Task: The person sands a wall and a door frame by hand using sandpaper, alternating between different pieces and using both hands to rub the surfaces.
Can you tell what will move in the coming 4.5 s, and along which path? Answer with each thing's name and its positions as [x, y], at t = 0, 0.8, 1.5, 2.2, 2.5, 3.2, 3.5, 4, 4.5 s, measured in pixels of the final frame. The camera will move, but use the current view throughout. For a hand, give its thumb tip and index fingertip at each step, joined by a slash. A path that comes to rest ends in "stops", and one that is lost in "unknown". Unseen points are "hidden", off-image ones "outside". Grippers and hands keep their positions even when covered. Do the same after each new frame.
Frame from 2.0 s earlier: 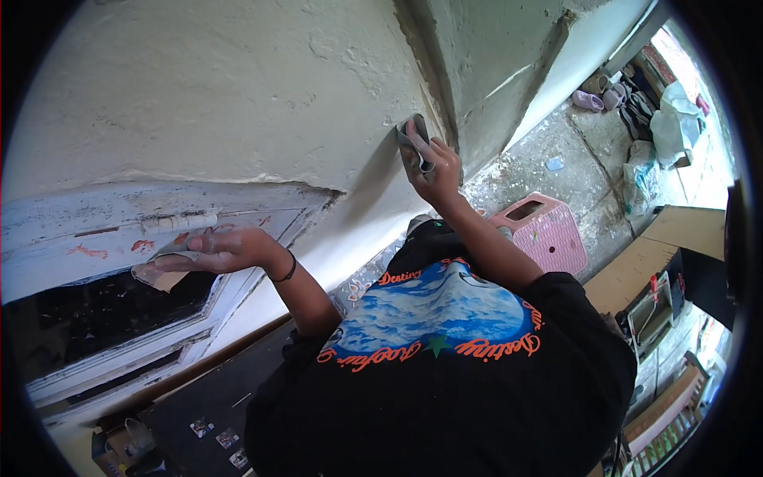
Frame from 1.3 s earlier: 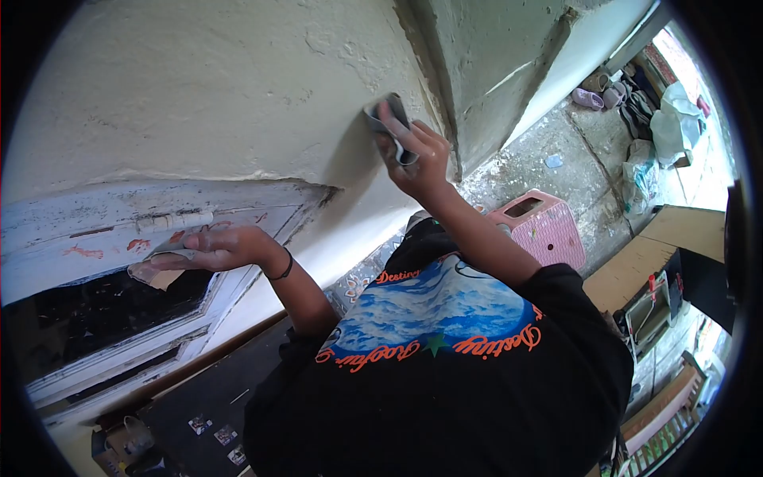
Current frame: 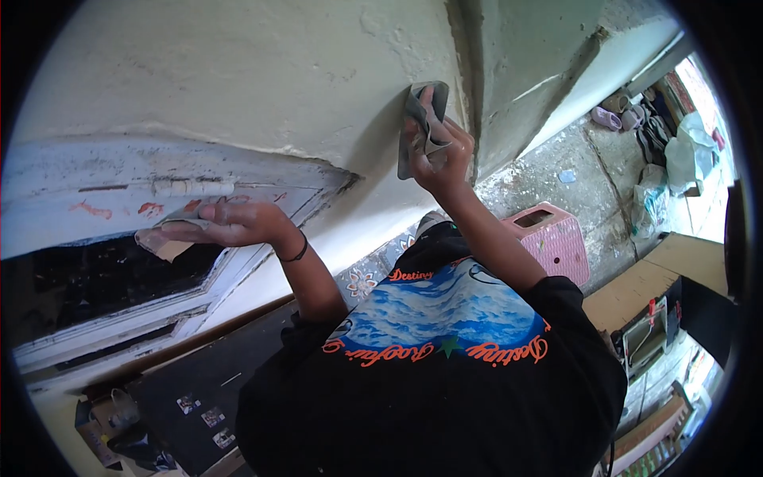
worn gray folded sandpaper: [422, 124] [386, 138] [368, 113] [344, 119] [340, 126] [384, 114] [397, 93] [354, 39] [365, 99]
left hand: [208, 216]/[165, 233] [205, 211]/[165, 233] [205, 213]/[166, 230] [203, 212]/[179, 220] [204, 215]/[163, 229] [203, 215]/[166, 229] [205, 215]/[166, 228] [202, 211]/[168, 226] [202, 213]/[164, 237]
right hand: [406, 131]/[413, 91] [381, 154]/[371, 112] [362, 132]/[350, 85] [356, 143]/[329, 93] [361, 162]/[329, 96] [372, 133]/[390, 74] [385, 121]/[399, 63] [363, 77]/[364, 13] [375, 118]/[377, 64]

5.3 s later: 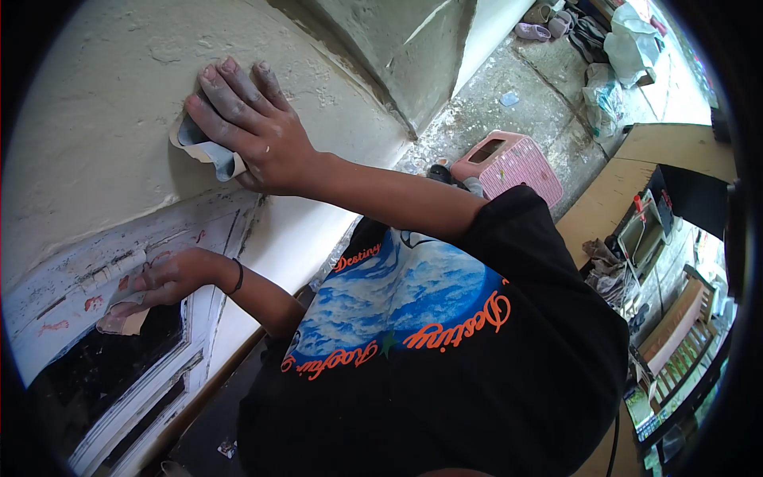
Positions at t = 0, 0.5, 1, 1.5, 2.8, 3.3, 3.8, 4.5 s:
worn gray folded sandpaper: [200, 143] [231, 132] [262, 134] [284, 136] [273, 104] [283, 118] [277, 118] [234, 102]
right hand: [227, 159]/[202, 106] [243, 155]/[218, 101] [269, 136]/[252, 91] [283, 140]/[275, 98] [288, 114]/[261, 74] [297, 123]/[273, 90] [277, 118]/[266, 83] [236, 121]/[221, 73]

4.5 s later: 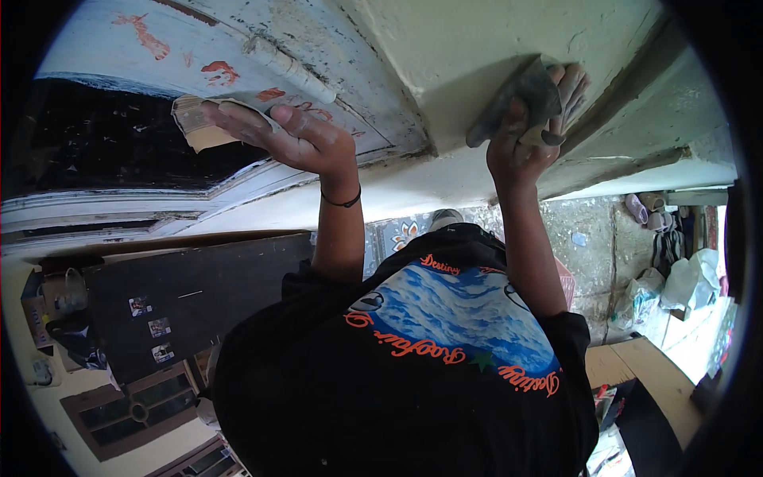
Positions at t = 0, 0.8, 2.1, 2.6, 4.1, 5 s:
worn gray folded sandpaper: [522, 98] [526, 103] [499, 131] [496, 134] [495, 110] [516, 122]
left hand: [282, 109]/[214, 115] [303, 108]/[212, 114] [291, 122]/[220, 101] [297, 115]/[225, 94] [305, 103]/[214, 111] [301, 105]/[214, 112]
right hand: [506, 107]/[538, 73] [516, 106]/[550, 72] [492, 130]/[529, 101] [496, 132]/[526, 103] [489, 116]/[512, 80] [509, 122]/[535, 90]

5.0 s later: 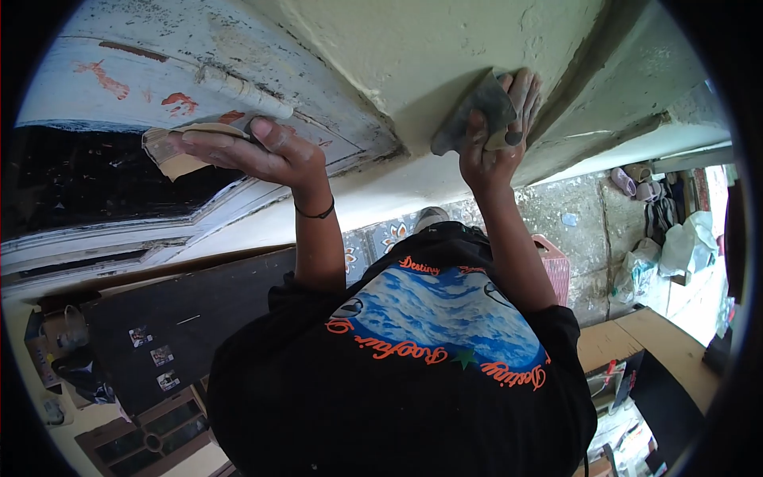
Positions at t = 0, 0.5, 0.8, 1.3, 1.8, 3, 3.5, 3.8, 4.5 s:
worn gray folded sandpaper: [479, 110] [473, 130] [487, 114] [487, 127] [490, 103] [486, 117] [484, 107] [478, 113] [467, 110]
right hand: [472, 111]/[495, 74] [469, 126]/[492, 93] [478, 113]/[505, 77] [481, 124]/[510, 94] [479, 106]/[504, 71] [479, 114]/[509, 80] [477, 102]/[509, 65] [474, 106]/[506, 71] [467, 117]/[479, 75]

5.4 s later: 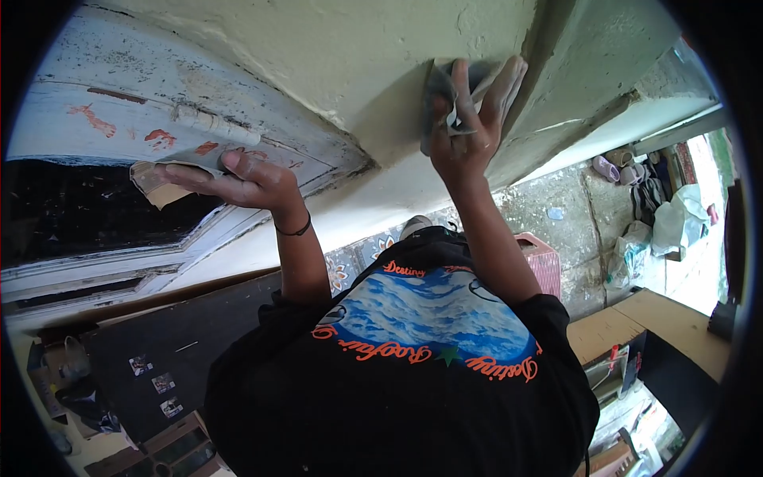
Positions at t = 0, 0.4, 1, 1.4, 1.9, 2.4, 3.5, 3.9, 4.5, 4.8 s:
worn gray folded sandpaper: [446, 98] [445, 98] [449, 121] [445, 127] [439, 121] [443, 94] [456, 111] [453, 112] [439, 134] [414, 116]
right hand: [443, 104]/[447, 62] [437, 110]/[445, 66] [442, 128]/[457, 92] [442, 128]/[459, 91] [439, 120]/[455, 83] [443, 92]/[466, 47] [455, 109]/[484, 70] [452, 109]/[476, 72] [437, 127]/[453, 94] [410, 116]/[427, 73]

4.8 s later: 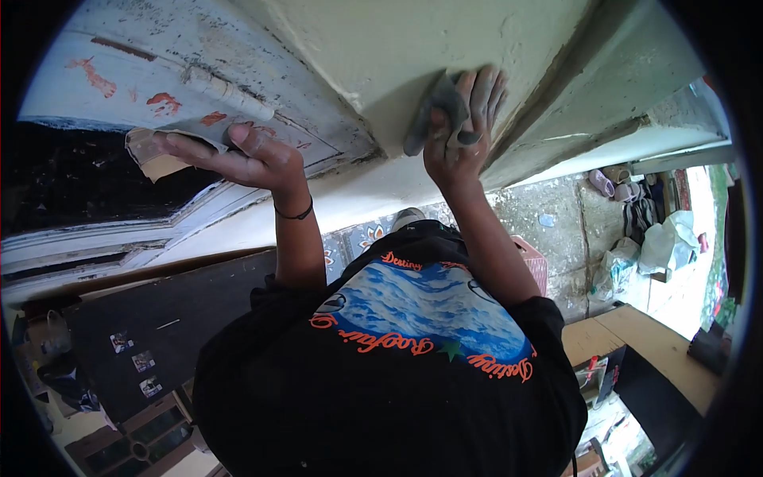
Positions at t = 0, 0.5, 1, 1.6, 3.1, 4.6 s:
worn gray folded sandpaper: [436, 110] [415, 135] [420, 160] [386, 236] [124, 187] [161, 124]
bunch of tan-backed sandpaper pieces: [161, 150] [159, 156] [156, 161] hidden [135, 168] [189, 101]
dark sandpaper sheet with tan backing: hidden hidden hidden [455, 164] [496, 127] [428, 85]
right hand: [431, 109]/[457, 69] [416, 128]/[433, 95] [422, 166]/[421, 136] [463, 170]/[449, 146] [478, 171]/[490, 144] [418, 107]/[430, 67]

